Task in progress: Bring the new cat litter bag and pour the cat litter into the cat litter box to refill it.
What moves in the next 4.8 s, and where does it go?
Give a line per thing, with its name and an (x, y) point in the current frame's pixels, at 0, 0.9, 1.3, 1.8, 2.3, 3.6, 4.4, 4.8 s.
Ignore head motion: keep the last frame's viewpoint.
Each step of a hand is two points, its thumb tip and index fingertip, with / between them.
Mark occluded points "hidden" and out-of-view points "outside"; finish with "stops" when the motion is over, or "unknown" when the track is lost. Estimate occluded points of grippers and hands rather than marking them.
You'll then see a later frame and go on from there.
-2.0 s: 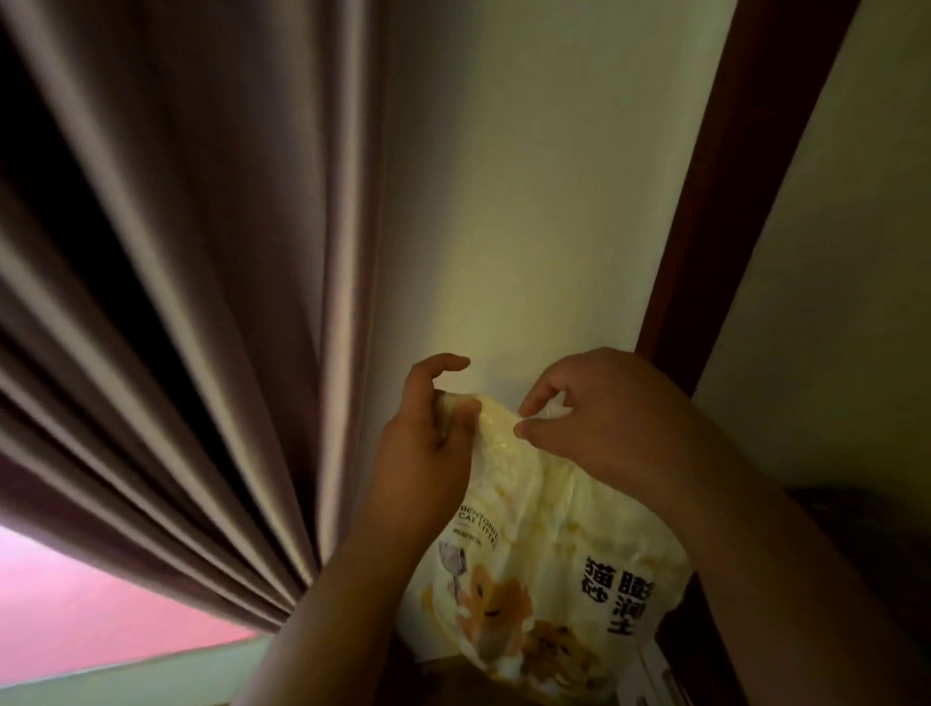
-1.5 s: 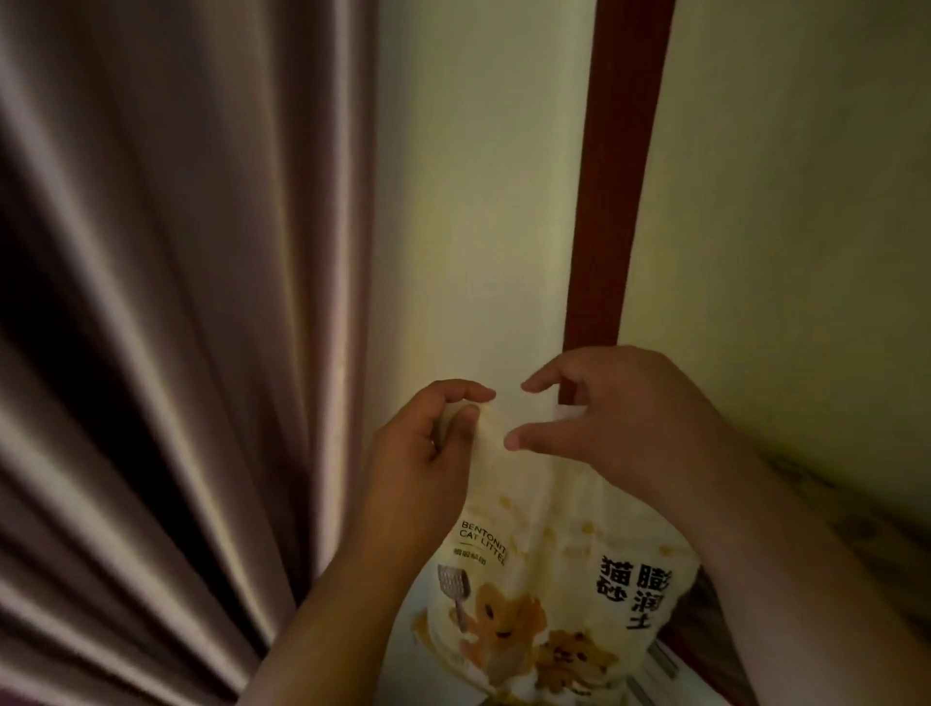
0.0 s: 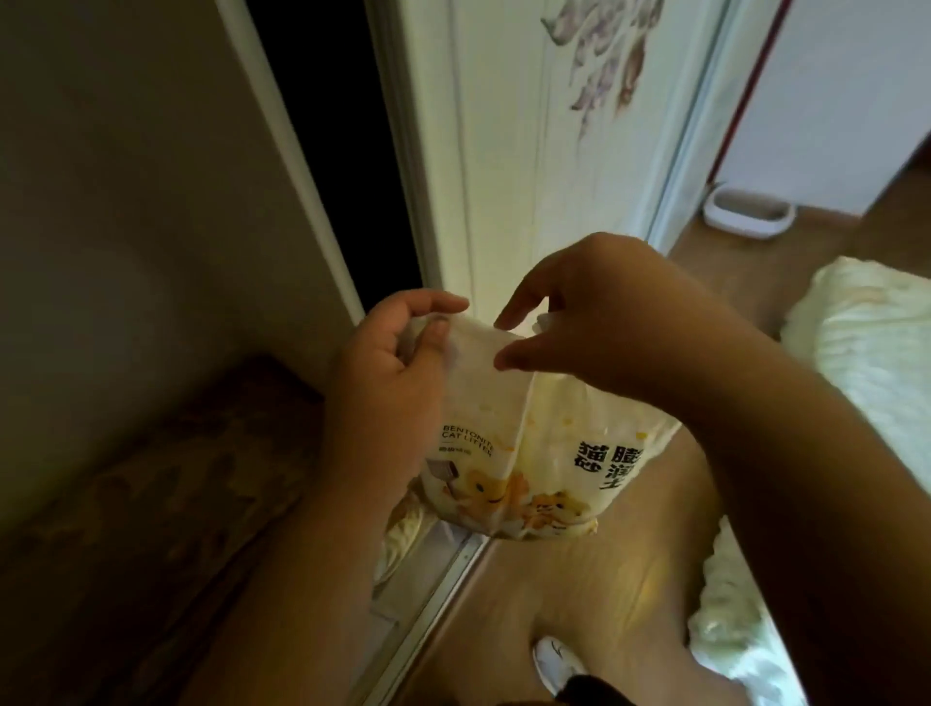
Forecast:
yellow and white cat litter bag: (527, 440) (751, 499) (875, 412) (883, 336) (865, 233) (909, 103) (902, 58) (902, 44)
left hand: (443, 318)/(464, 303) (736, 355)/(778, 343) (840, 281)/(876, 279) (866, 233)/(899, 231) (862, 169)/(890, 166) (900, 62)/(923, 54) (887, 27)/(904, 20) (884, 22)/(897, 16)
right hand: (488, 356)/(486, 320) (806, 408)/(800, 410) (921, 321)/(917, 332) outside/(927, 265) (901, 192)/(902, 198) outside (913, 31)/(912, 39) (909, 22)/(907, 28)

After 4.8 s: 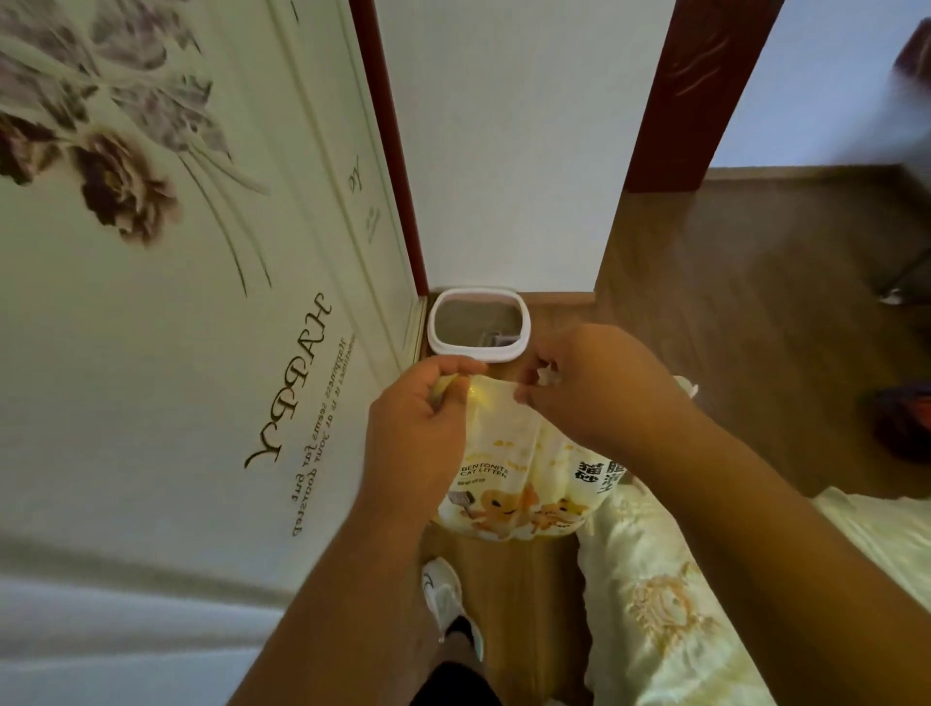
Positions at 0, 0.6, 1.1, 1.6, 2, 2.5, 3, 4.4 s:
yellow and white cat litter bag: (524, 463) (508, 273) (517, 227) (498, 243) (498, 291) (510, 332) stops
left hand: (458, 377)/(480, 368) (481, 219)/(496, 213) (489, 199)/(500, 190) (484, 225)/(493, 224) (485, 282)/(492, 283) (494, 326)/(500, 327) (501, 317)/(502, 312) (504, 313)/(504, 309)
right hand: (516, 381)/(520, 387) (513, 231)/(518, 236) (517, 199)/(518, 203) (502, 234)/(508, 233) (504, 287)/(508, 288) (515, 329)/(514, 330) (507, 314)/(506, 310) (522, 315)/(521, 310)

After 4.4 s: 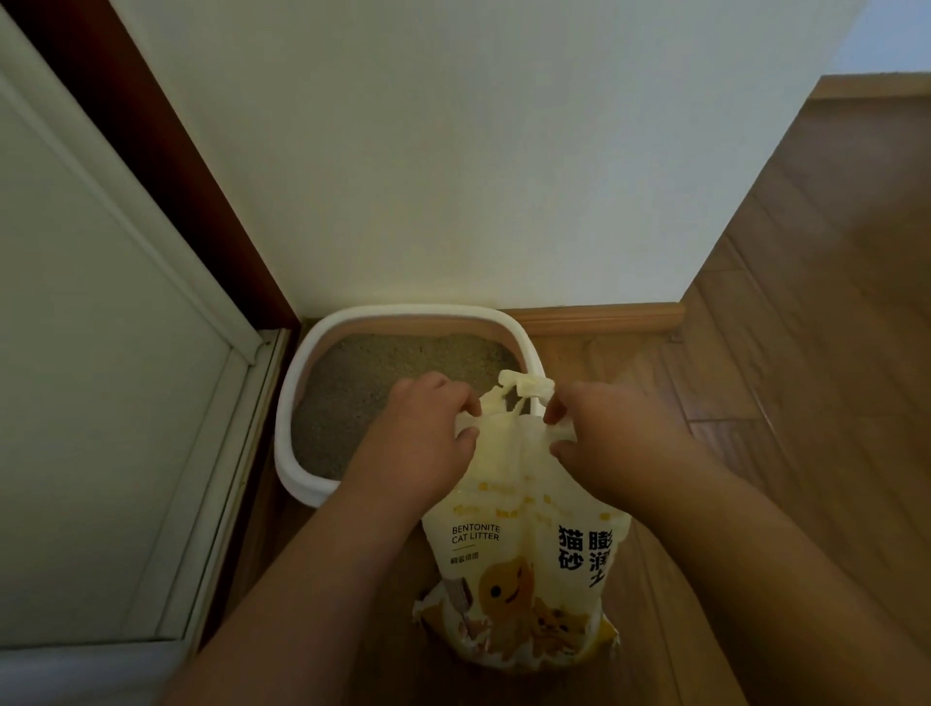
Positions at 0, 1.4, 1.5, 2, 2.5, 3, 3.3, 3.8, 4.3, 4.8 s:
yellow and white cat litter bag: (524, 531) (529, 533) (530, 534) (544, 537) (535, 536) (517, 539) (484, 501) (431, 422) (388, 388) (372, 376)
left hand: (479, 420)/(480, 402) (563, 469)/(572, 398) (573, 455)/(570, 410) (576, 440)/(580, 424) (600, 443)/(590, 451) (613, 449)/(597, 463) (568, 360)/(550, 413) (471, 217)/(439, 310) (389, 128)/(365, 249) (276, 109)/(271, 219)
right hand: (553, 429)/(544, 403) (582, 437)/(556, 394) (581, 437)/(555, 392) (576, 419)/(607, 434) (581, 398)/(579, 416) (599, 419)/(566, 407) (589, 395)/(556, 366) (532, 523)/(500, 451) (502, 545)/(485, 474) (498, 467)/(512, 430)

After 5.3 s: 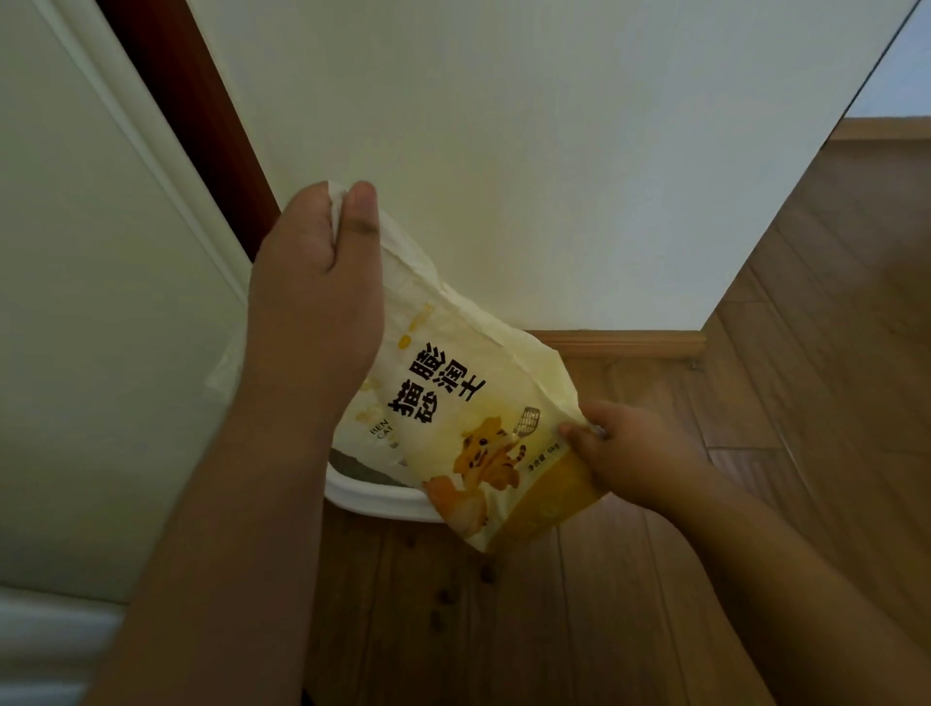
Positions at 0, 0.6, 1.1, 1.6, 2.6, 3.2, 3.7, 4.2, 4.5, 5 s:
yellow and white cat litter bag: (429, 390) (499, 373) (511, 401) (521, 408) (522, 410) (527, 409) (529, 408) (513, 418) (509, 425) (502, 425)
left hand: (356, 182)/(359, 252) (380, 239)/(396, 257) (383, 303)/(396, 303) (389, 319)/(394, 322) (375, 335)/(378, 333) (380, 335)/(380, 332) (383, 335)/(379, 333) (362, 355)/(356, 351) (354, 368)/(351, 361) (342, 380)/(348, 371)
right hand: (562, 420)/(564, 426) (642, 373)/(643, 380) (645, 373)/(644, 378) (647, 369)/(653, 382) (625, 351)/(641, 361) (633, 347)/(650, 354) (639, 345)/(654, 350) (608, 352)/(624, 359) (604, 362)/(619, 364) (603, 359)/(618, 364)

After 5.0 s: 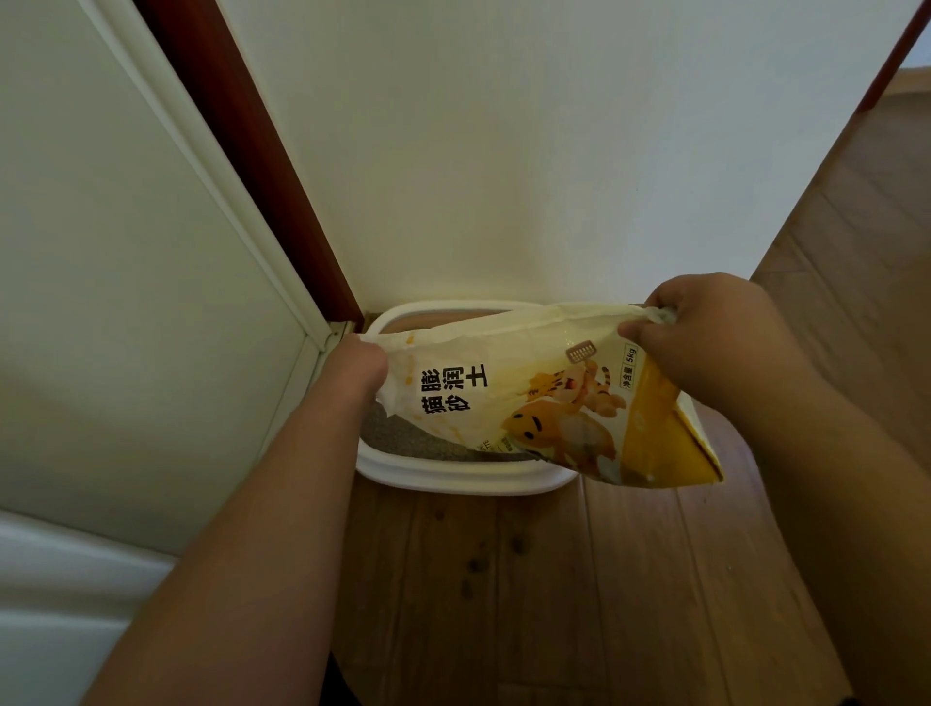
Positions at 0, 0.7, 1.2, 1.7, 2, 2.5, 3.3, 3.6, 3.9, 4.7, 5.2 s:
yellow and white cat litter bag: (524, 390) (518, 391) (521, 399) (523, 408) (544, 415) (559, 445) (573, 461) (575, 456) (582, 457) (619, 434) (640, 442)
left hand: (367, 351)/(373, 345) (366, 330)/(374, 327) (405, 307)/(408, 308) (437, 295)/(440, 299) (445, 285)/(455, 301) (485, 297)/(488, 301) (533, 347)/(527, 333) (473, 354)/(470, 335) (472, 346)/(473, 358) (568, 326)/(574, 336) (548, 355)/(539, 279)
right hand: (624, 315)/(640, 321) (620, 332)/(639, 332) (627, 370)/(645, 376) (650, 400)/(650, 393) (659, 392)/(654, 388) (519, 356)/(522, 336) (536, 347)/(544, 341) (559, 341)/(559, 323) (568, 339)/(565, 318) (590, 337)/(598, 342) (623, 358)/(672, 357)

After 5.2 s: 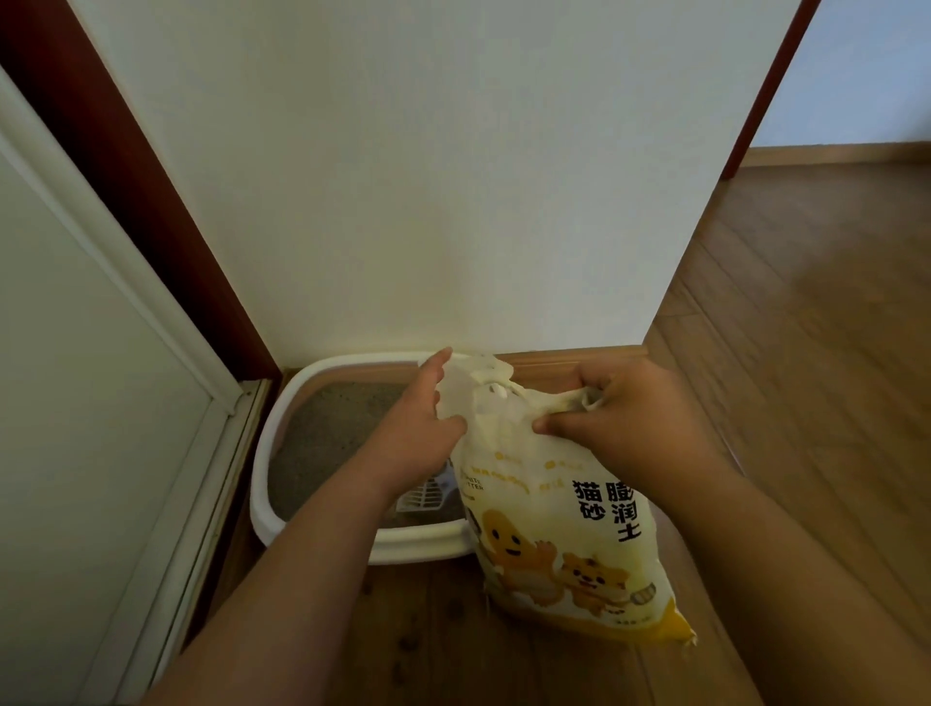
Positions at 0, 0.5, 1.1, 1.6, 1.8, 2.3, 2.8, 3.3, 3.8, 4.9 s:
yellow and white cat litter bag: (556, 507) (575, 501) (594, 501) (591, 488) (595, 488) (640, 439) (595, 353) (583, 342) (570, 315) (558, 332)
left hand: (465, 419)/(454, 342) (468, 402)/(455, 385) (494, 426)/(493, 414) (507, 451)/(508, 448) (522, 452)/(528, 445) (569, 390)/(574, 391) (519, 318)/(523, 322) (512, 305)/(517, 306) (504, 285)/(502, 289) (418, 373)/(402, 340)
right hand: (533, 424)/(576, 423) (562, 422)/(596, 408) (637, 386)/(661, 363) (657, 418)/(651, 416) (647, 418)/(640, 416) (700, 378)/(691, 382) (671, 312)/(661, 307) (660, 302)/(652, 295) (626, 293)/(637, 267) (531, 318)/(563, 279)

